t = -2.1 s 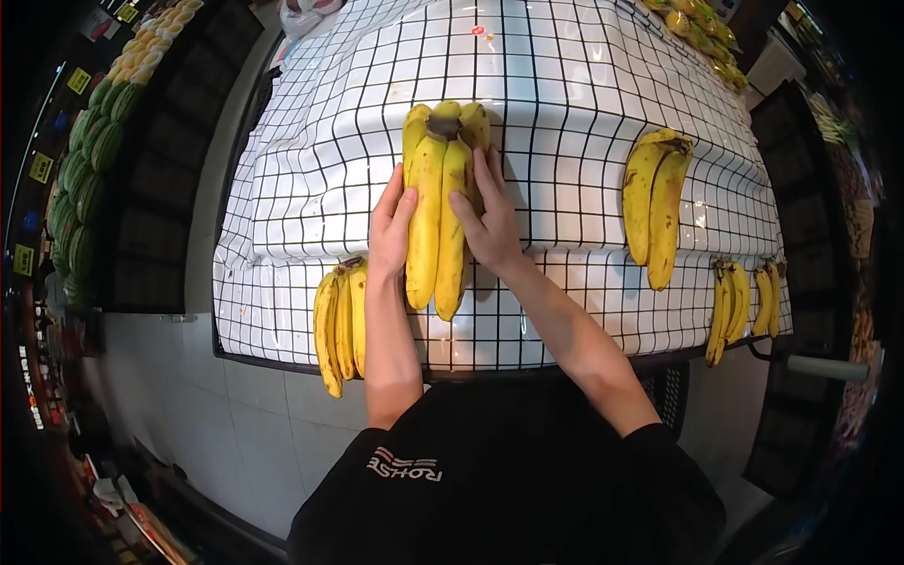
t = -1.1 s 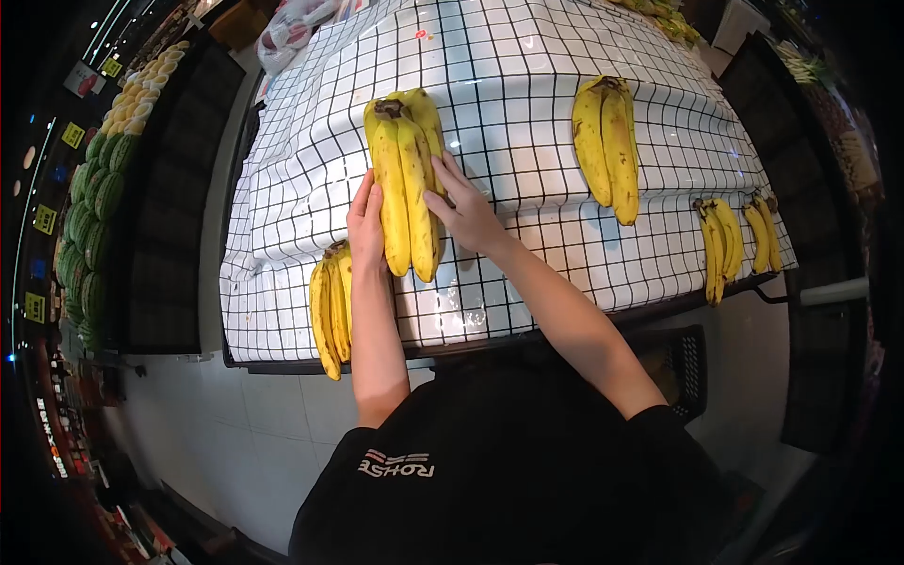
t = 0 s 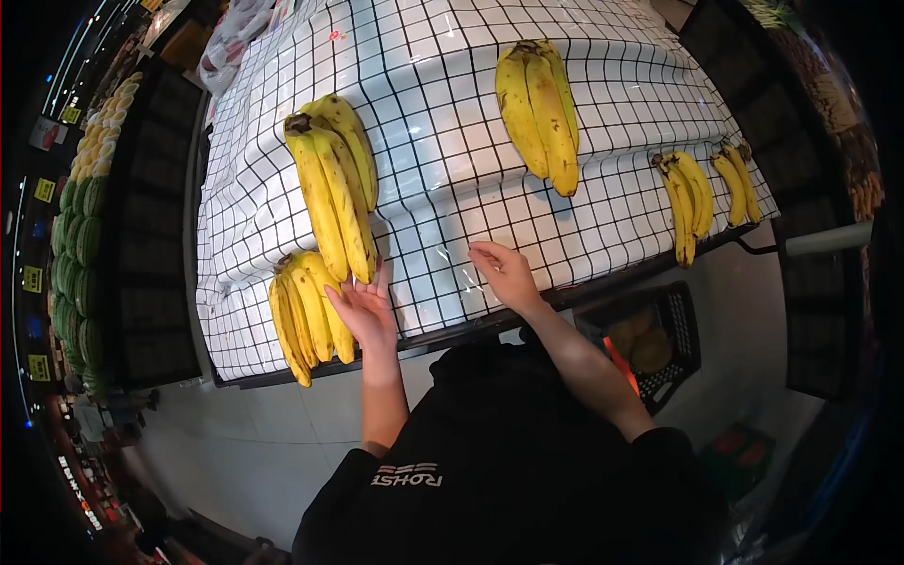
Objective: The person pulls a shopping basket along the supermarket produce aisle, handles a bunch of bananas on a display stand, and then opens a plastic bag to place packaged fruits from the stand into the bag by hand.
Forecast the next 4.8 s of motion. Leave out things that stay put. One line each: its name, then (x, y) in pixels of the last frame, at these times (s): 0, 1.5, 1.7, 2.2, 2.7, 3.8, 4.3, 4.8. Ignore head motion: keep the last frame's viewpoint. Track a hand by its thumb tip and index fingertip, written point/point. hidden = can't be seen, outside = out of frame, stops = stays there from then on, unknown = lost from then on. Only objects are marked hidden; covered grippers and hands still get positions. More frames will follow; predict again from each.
brown-spotted yellow banana bunch: (538, 113) (522, 152) (519, 178) (500, 245) (487, 254) (501, 254) stops
left hand: (323, 284)/(348, 257) (484, 164)/(474, 147) (485, 208)/(459, 175) (478, 267)/(462, 242) (482, 275)/(453, 254) (505, 283)/(464, 256) (504, 285)/(467, 254) (496, 286)/(474, 255)
right hand: (474, 256)/(472, 247) (538, 122)/(539, 97) (536, 148)/(511, 153) (506, 221)/(510, 195) (488, 234)/(497, 211) (504, 241)/(531, 199) (519, 259)/(540, 218) (561, 327)/(579, 300)

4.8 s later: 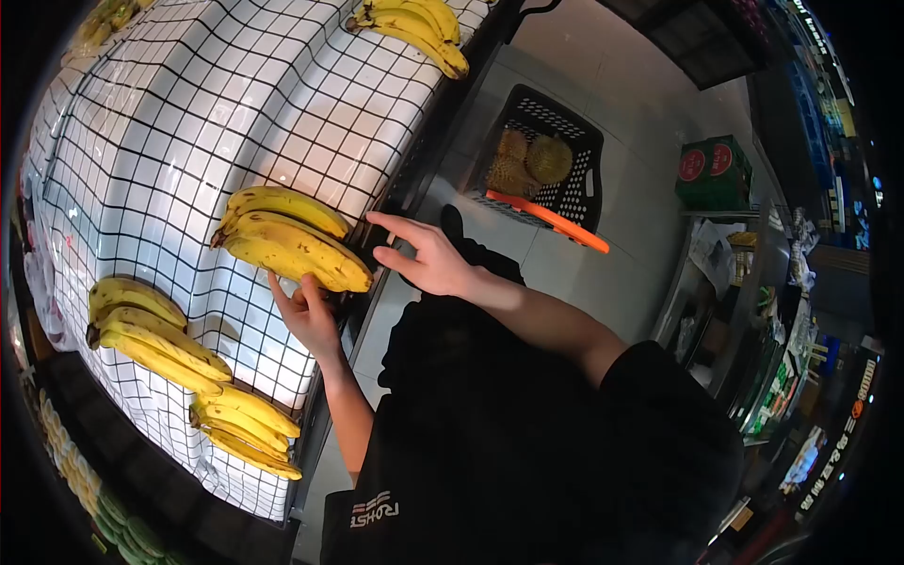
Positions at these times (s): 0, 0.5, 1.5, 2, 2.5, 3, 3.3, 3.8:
black shopping basket with orange handle: (541, 162) (556, 162) (581, 157) (583, 139) (591, 109) (605, 86) (617, 71) (627, 51)
left hand: (305, 276)/(274, 270) (284, 280)/(288, 272) (580, 223)/(568, 215) (578, 193)/(560, 198) (581, 155)/(569, 155) (590, 113)/(582, 114) (609, 91)/(599, 92) (625, 67)/(613, 73)
right hand: (379, 253)/(373, 212) (581, 208)/(583, 208) (586, 208)/(584, 221) (593, 193)/(590, 204) (598, 158)/(596, 167) (612, 119)/(610, 131) (626, 99)/(624, 110) (641, 75)/(639, 83)

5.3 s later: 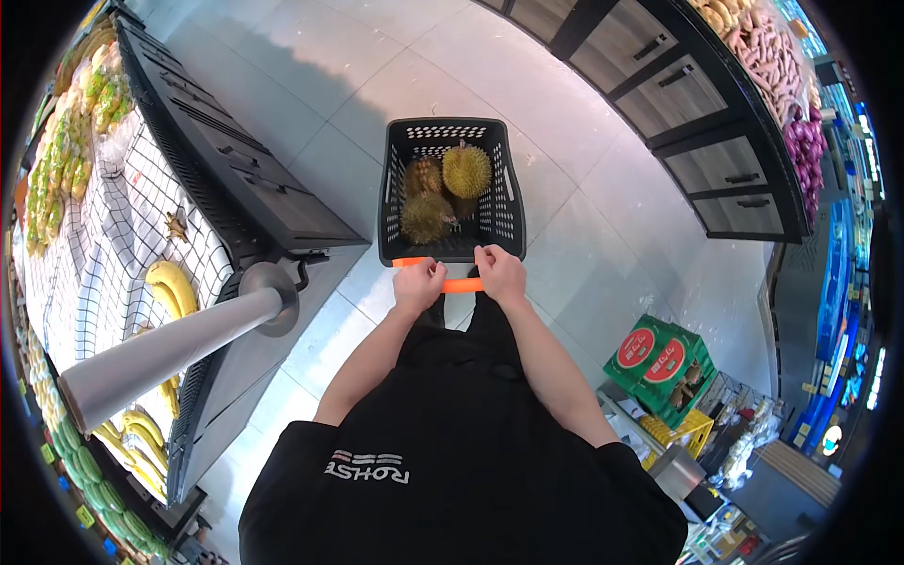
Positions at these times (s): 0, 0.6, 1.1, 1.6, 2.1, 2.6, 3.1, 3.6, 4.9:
black shopping basket with orange handle: (451, 191) (447, 109) (414, 74) (371, 44) (348, 23) (324, 1) outside outside outside
left hand: (443, 265)/(435, 273) (439, 181)/(433, 191) (420, 128)/(418, 140) (400, 74)/(400, 88) (379, 46)/(379, 58) (342, 22)/(342, 33) (319, 11)/(320, 22) outside/(296, 9) outside/(254, 4)
right hand: (480, 249)/(484, 257) (469, 162)/(475, 170) (448, 109)/(457, 118) (423, 58)/(429, 64) (395, 27)/(402, 31) (358, 7)/(366, 12) outside outside outside

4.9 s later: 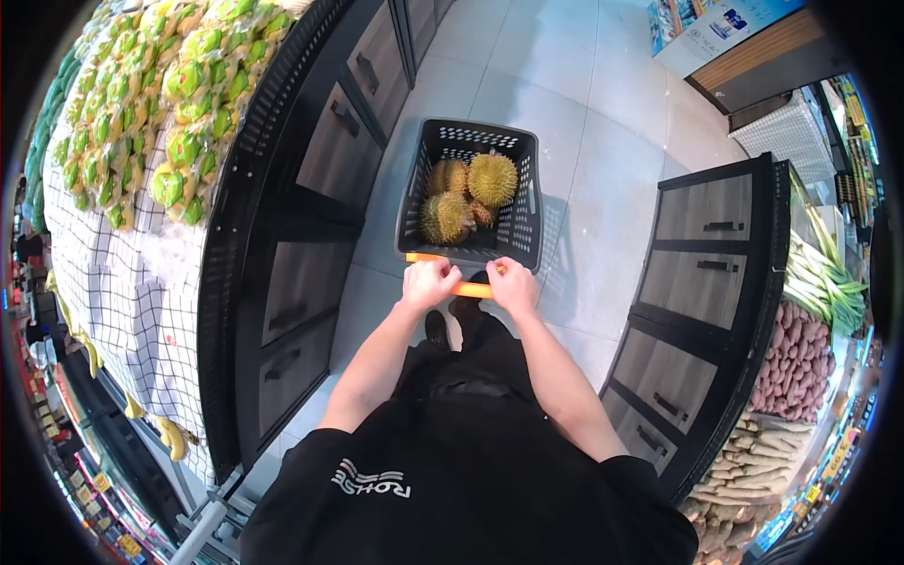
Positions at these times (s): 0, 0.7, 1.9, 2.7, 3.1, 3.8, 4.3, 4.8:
black shopping basket with orange handle: (472, 194) (473, 154) (485, 105) (487, 102) (486, 102) (489, 86) (490, 85) (478, 93)
left hand: (456, 270)/(446, 276) (460, 192)/(451, 199) (474, 104)/(465, 116) (461, 89)/(458, 101) (441, 99)/(437, 102) (449, 76)/(444, 79) (435, 94)/(428, 97) (303, 133)/(313, 134)
right hand: (491, 263)/(496, 267) (494, 190)/(500, 199) (505, 112)/(509, 122) (463, 107)/(465, 107) (445, 110)/(443, 105) (452, 88)/(447, 83) (441, 83)/(450, 78) (383, 97)/(394, 83)

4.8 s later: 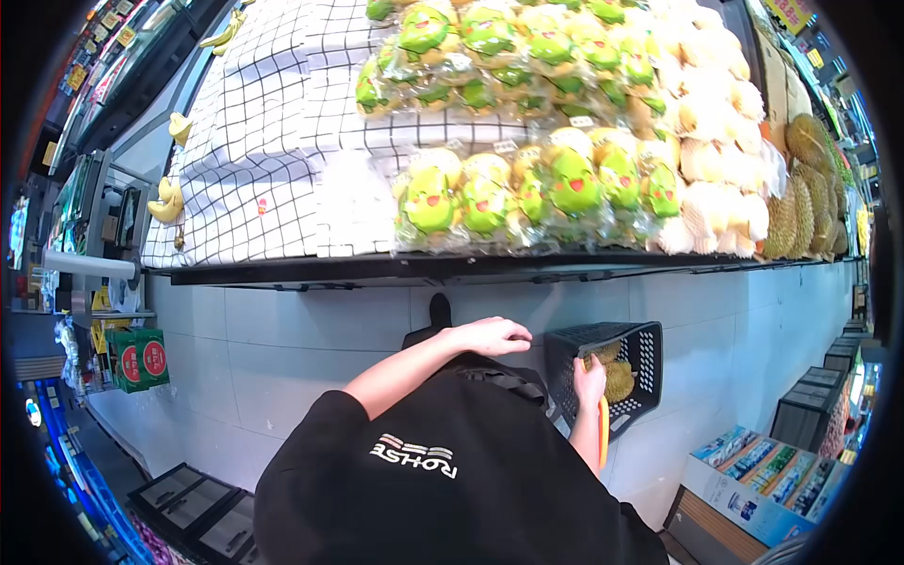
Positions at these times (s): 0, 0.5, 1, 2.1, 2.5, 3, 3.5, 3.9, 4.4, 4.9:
clear plastic bag: (353, 202) (349, 194) (333, 209) (445, 295) (556, 353) (712, 399) (662, 413) (559, 377) (556, 367) (532, 366)
left hand: (528, 348)/(529, 337) (340, 184)/(327, 174) (315, 202)/(298, 188) (416, 279)/(428, 280) (531, 400)/(537, 333) (668, 445)/(661, 440) (626, 407)/(625, 399) (514, 387)/(512, 379) (518, 379)/(512, 342) (481, 383)/(475, 380)
right hand: (578, 358)/(594, 355) (479, 297)/(481, 299) (361, 215)/(372, 152) (524, 289)/(533, 274) (598, 355)/(605, 347) (729, 452)/(731, 439) (683, 455)/(694, 446) (582, 425)/(581, 418) (576, 410)/(560, 414) (569, 380)/(545, 381)

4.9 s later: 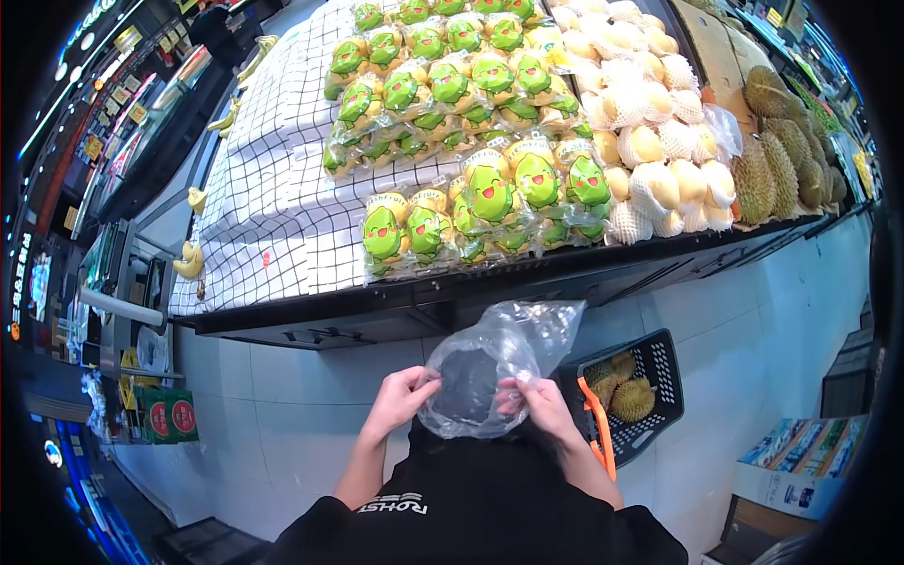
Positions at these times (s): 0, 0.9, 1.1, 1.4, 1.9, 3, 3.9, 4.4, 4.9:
clear plastic bag: (490, 367) (459, 366) (425, 370) (326, 344) (273, 224) (298, 214) (272, 205) (263, 218) (277, 230)
yellow fruit in green cartoon wrapper: (360, 97) (360, 97) (360, 97) (360, 97) (360, 97) (357, 98) (279, 194) (267, 206) (283, 219)
left hand: (439, 383)/(436, 383) (424, 408)/(420, 377) (375, 379)/(391, 383) (255, 332)/(272, 327) (256, 205)/(260, 198) (279, 180)/(289, 174) (244, 180)/(264, 181) (252, 188)/(264, 175) (272, 197)/(275, 188)
right hand: (524, 374)/(503, 379) (488, 364)/(461, 363) (468, 370)/(443, 369) (389, 369)/(367, 371) (280, 259)/(277, 255) (348, 135)/(353, 89) (277, 213)/(282, 178) (282, 237)/(257, 206) (269, 220)/(306, 202)

